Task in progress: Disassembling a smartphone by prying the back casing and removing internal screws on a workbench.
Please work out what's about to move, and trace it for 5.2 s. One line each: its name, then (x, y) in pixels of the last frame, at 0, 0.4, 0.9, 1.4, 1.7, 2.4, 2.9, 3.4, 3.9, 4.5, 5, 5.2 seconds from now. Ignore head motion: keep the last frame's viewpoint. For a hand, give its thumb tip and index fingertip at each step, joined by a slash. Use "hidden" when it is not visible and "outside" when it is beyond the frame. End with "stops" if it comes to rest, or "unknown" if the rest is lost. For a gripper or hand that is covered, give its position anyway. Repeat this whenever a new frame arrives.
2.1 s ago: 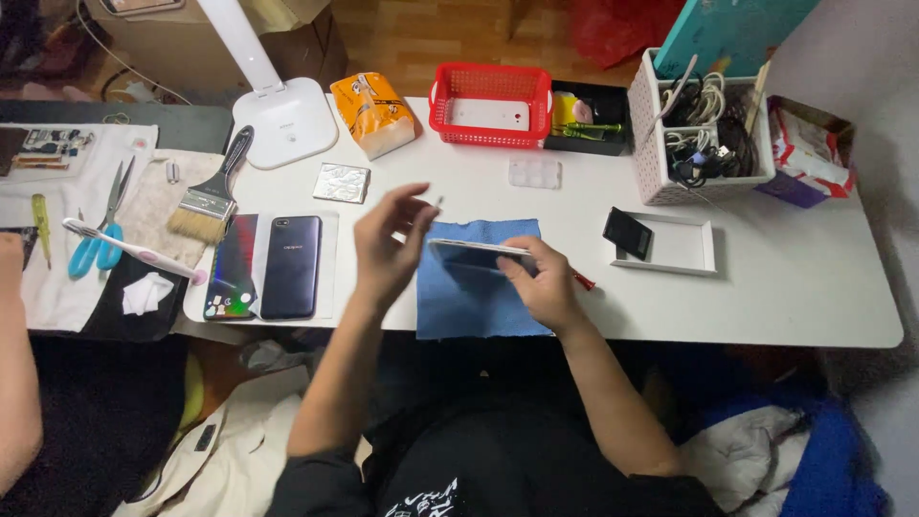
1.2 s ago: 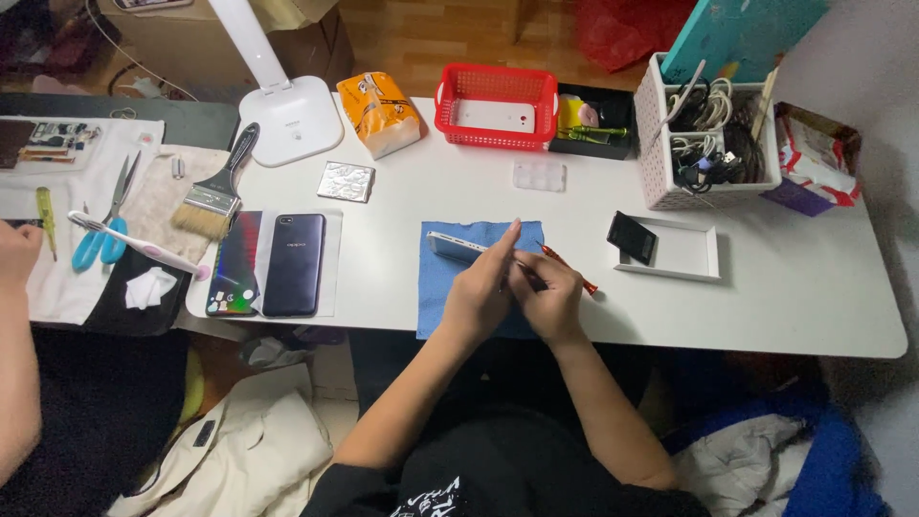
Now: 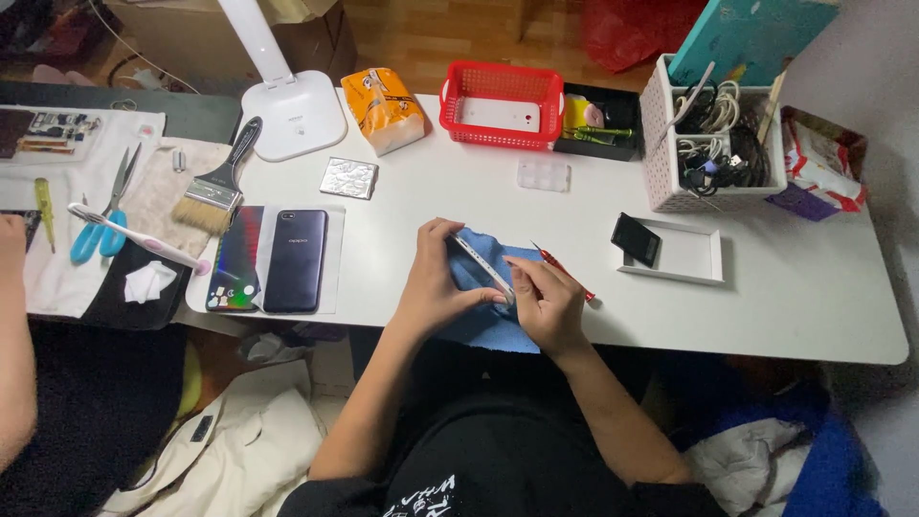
white smartphone: (481, 266) (472, 255) (468, 254) (470, 257) (468, 254) (464, 252) (454, 242) (470, 253) (494, 262) stops
left hand: (507, 303)/(459, 222) (502, 298)/(441, 207) (498, 292)/(444, 215) (501, 295)/(446, 218) (499, 295)/(445, 219) (489, 285)/(447, 230) (477, 280)/(449, 230) (484, 272)/(459, 240) stops
right hand: (516, 266)/(506, 265) (503, 272)/(498, 279) (500, 267)/(514, 295) (498, 262)/(501, 275) (499, 267)/(502, 280) (488, 261)/(505, 281) (473, 248)/(487, 268) (491, 250)/(515, 270) (535, 259)/(556, 276) (541, 258)/(542, 266) (564, 276)/(559, 269) (565, 272)/(550, 266)

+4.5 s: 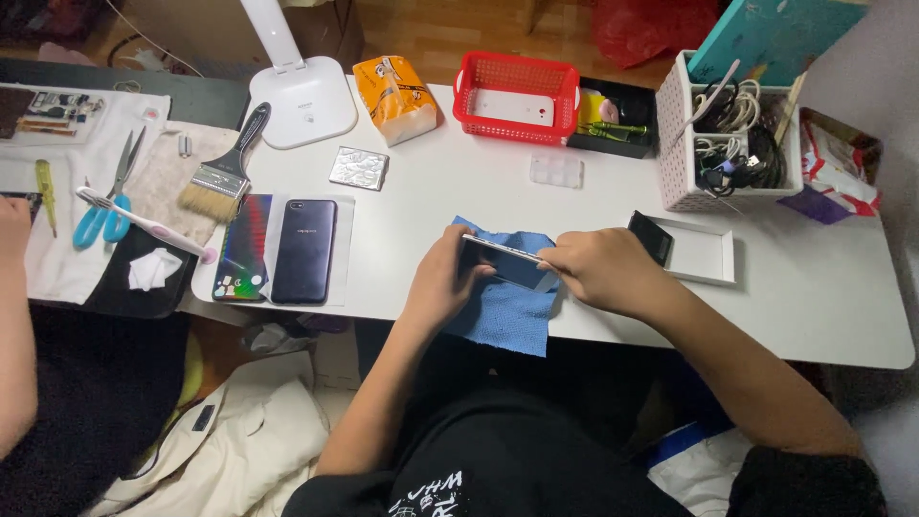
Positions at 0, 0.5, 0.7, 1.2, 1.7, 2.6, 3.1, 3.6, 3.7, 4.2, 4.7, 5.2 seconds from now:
white smartphone: (507, 261) (511, 263) (510, 262) (511, 262) (510, 261) (510, 263) (510, 262) (510, 264) (512, 261) (510, 260) (517, 246) (494, 260)
thin metal pry tool: hidden (566, 270) (564, 270) (560, 283) (563, 267) (570, 265) (564, 275) (556, 282) hidden hidden hidden (517, 289)
left hand: (494, 272)/(475, 239) (495, 272)/(475, 240) (494, 271)/(475, 240) (491, 270)/(473, 242) (490, 269)/(473, 239) (488, 271)/(471, 243) (490, 270)/(472, 240) (488, 270)/(470, 241) (490, 270)/(471, 242) (490, 268)/(470, 240) (495, 264)/(439, 211) (517, 275)/(471, 199)
right hand: (553, 259)/(553, 266) (575, 277)/(570, 269) (576, 273)/(561, 267) (566, 291)/(559, 283) (571, 270)/(562, 265) (582, 269)/(570, 261) (568, 279)/(562, 280) (567, 286)/(561, 288) (569, 288)/(559, 291) (552, 285)/(554, 265) (545, 269)/(550, 274) (523, 291)/(516, 314)

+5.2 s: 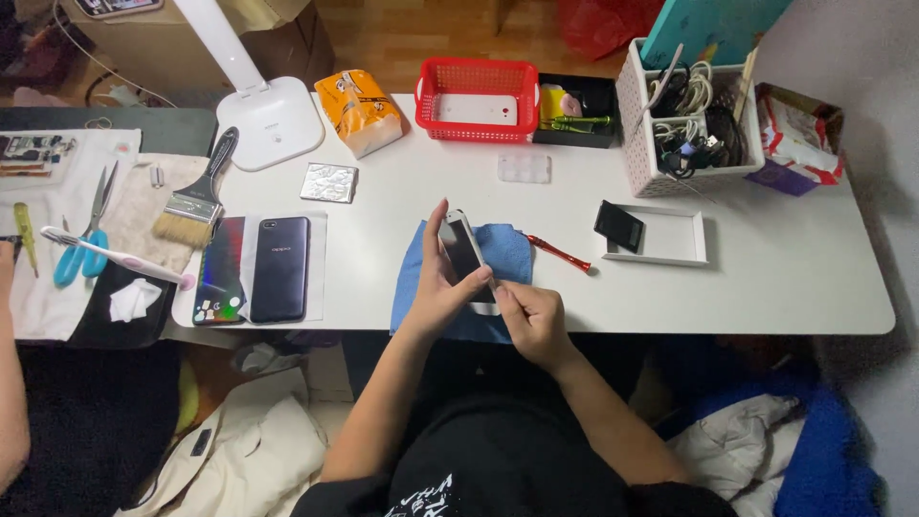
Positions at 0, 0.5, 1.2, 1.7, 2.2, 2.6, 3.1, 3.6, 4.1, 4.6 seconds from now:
white smartphone: (467, 258) (468, 265) (491, 276) (487, 282) (485, 284) (487, 284) (486, 283) (491, 283) (491, 277) (506, 291)
thin metal pry tool: (492, 286) hidden hidden hidden hidden hidden hidden (512, 280) (507, 292) (581, 216)
left hand: (490, 272)/(439, 200) (458, 250)/(436, 203) (492, 271)/(499, 228) (481, 257)/(486, 215) (481, 258)/(486, 217) (484, 259)/(487, 220) (482, 260)/(484, 220) (492, 264)/(491, 224) (489, 262)/(493, 223) (511, 289)/(520, 251)
right hand: (498, 287)/(495, 311) (493, 286)/(511, 327) (526, 276)/(511, 298) (511, 276)/(502, 272) (507, 275)/(497, 276) (509, 274)/(497, 276) (506, 277)/(494, 272) (524, 283)/(511, 281) (513, 300)/(502, 296) (582, 213)/(568, 219)

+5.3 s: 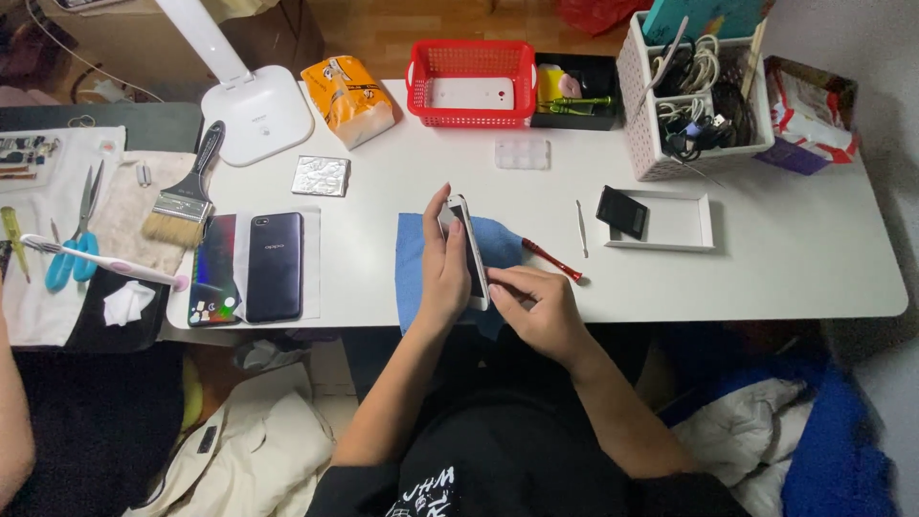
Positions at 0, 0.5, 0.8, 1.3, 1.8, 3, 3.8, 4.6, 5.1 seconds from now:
white smartphone: (465, 253) (469, 258) (464, 255) (451, 247) (447, 249) (444, 240) (446, 243) stops
left hand: (455, 225)/(447, 186) (462, 228)/(448, 189) (454, 229)/(440, 193) (432, 213)/(430, 191) (432, 211)/(429, 194) (478, 215)/(414, 189) (452, 202)/(412, 200) (473, 223)/(411, 197) (475, 230)/(423, 197)
right hand: (488, 285)/(479, 271) (490, 297)/(485, 268) (479, 308)/(475, 270) (476, 293)/(468, 270) (466, 294)/(463, 270) (479, 273)/(473, 252) (462, 289)/(464, 274) (475, 297)/(467, 254) (468, 300)/(467, 244)

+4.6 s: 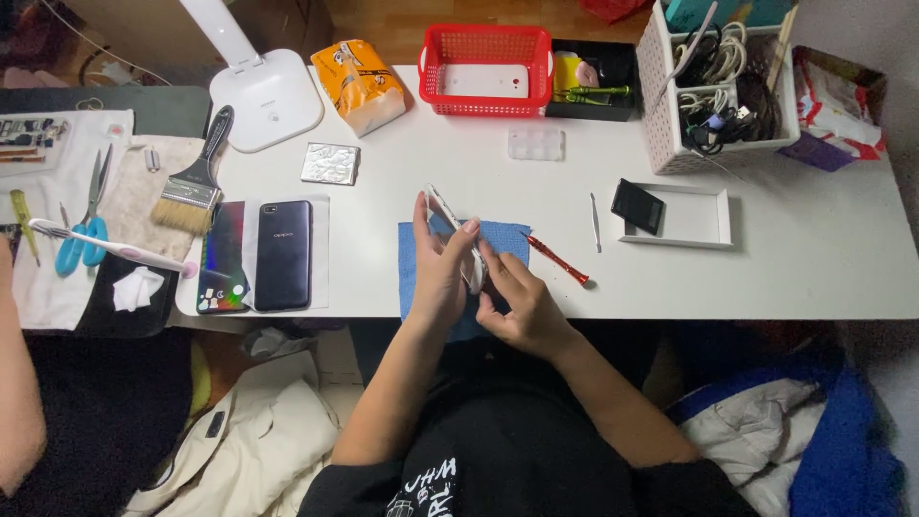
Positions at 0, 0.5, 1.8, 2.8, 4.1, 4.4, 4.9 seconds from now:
white smartphone: (457, 237) (459, 241) (453, 252) (450, 257) (417, 233) stops
white phone midframe casing: hidden hidden (463, 245) (459, 246) (500, 178) stops
red precision screwdriver: (557, 260) (557, 260) (557, 260) (557, 260) (557, 260) (568, 230) (558, 180)
left hand: (485, 217)/(421, 189) (486, 225)/(433, 189) (486, 318)/(430, 186) (480, 302)/(435, 190) (405, 214)/(383, 197) (353, 238)/(346, 217) (385, 235)/(386, 220)
right hand: (484, 292)/(477, 248) (477, 295)/(478, 239) (478, 297)/(484, 261) (476, 315)/(483, 287) (537, 245)/(543, 215) (610, 263)/(593, 238) (545, 291)/(529, 274)

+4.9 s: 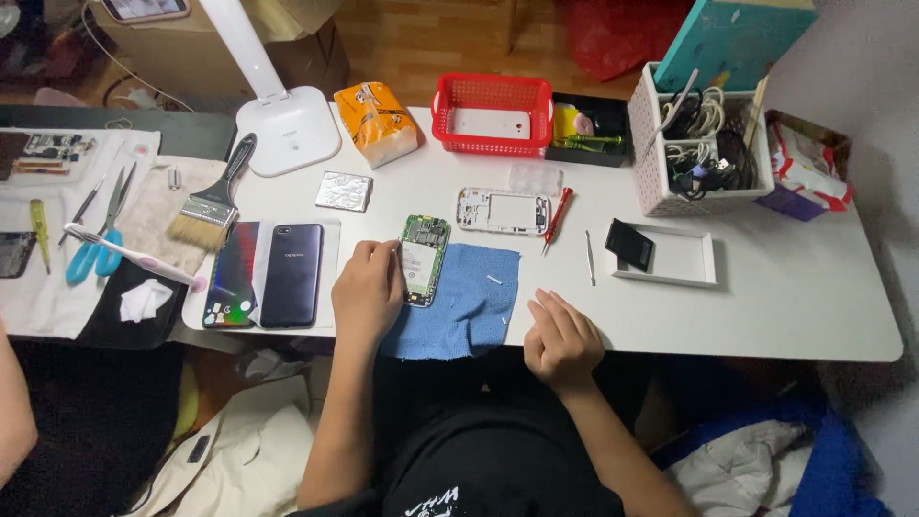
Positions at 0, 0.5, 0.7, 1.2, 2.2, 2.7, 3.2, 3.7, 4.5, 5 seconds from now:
white smartphone: (421, 260) (421, 260) (421, 260) (421, 260) (421, 260) (421, 260) (421, 260) (404, 262) (398, 225) (393, 245)
blue cloth: (455, 302) (455, 302) (455, 302) (455, 302) (455, 302) (455, 302) (470, 307) (467, 312) (451, 341) (494, 336)
longer white side button: (494, 280) (494, 280) (494, 280) (494, 280) (559, 322) hidden hidden hidden hidden hidden
left hand: (394, 261)/(396, 248) (391, 265)/(397, 247) (393, 265)/(399, 247) (467, 284)/(477, 274) (547, 324)/(556, 322) (519, 328)/(517, 297) (460, 315)/(443, 282) (412, 294)/(364, 247) (393, 275)/(368, 242) (409, 280)/(363, 237)
right hand: (544, 322)/(528, 305) (541, 322)/(528, 307) (541, 321)/(527, 306) (505, 341)/(500, 320) (555, 337)/(559, 332) (661, 253)/(662, 255) (514, 285)/(514, 264) (530, 269)/(532, 273) (370, 261)/(374, 259) (498, 257)/(497, 262)

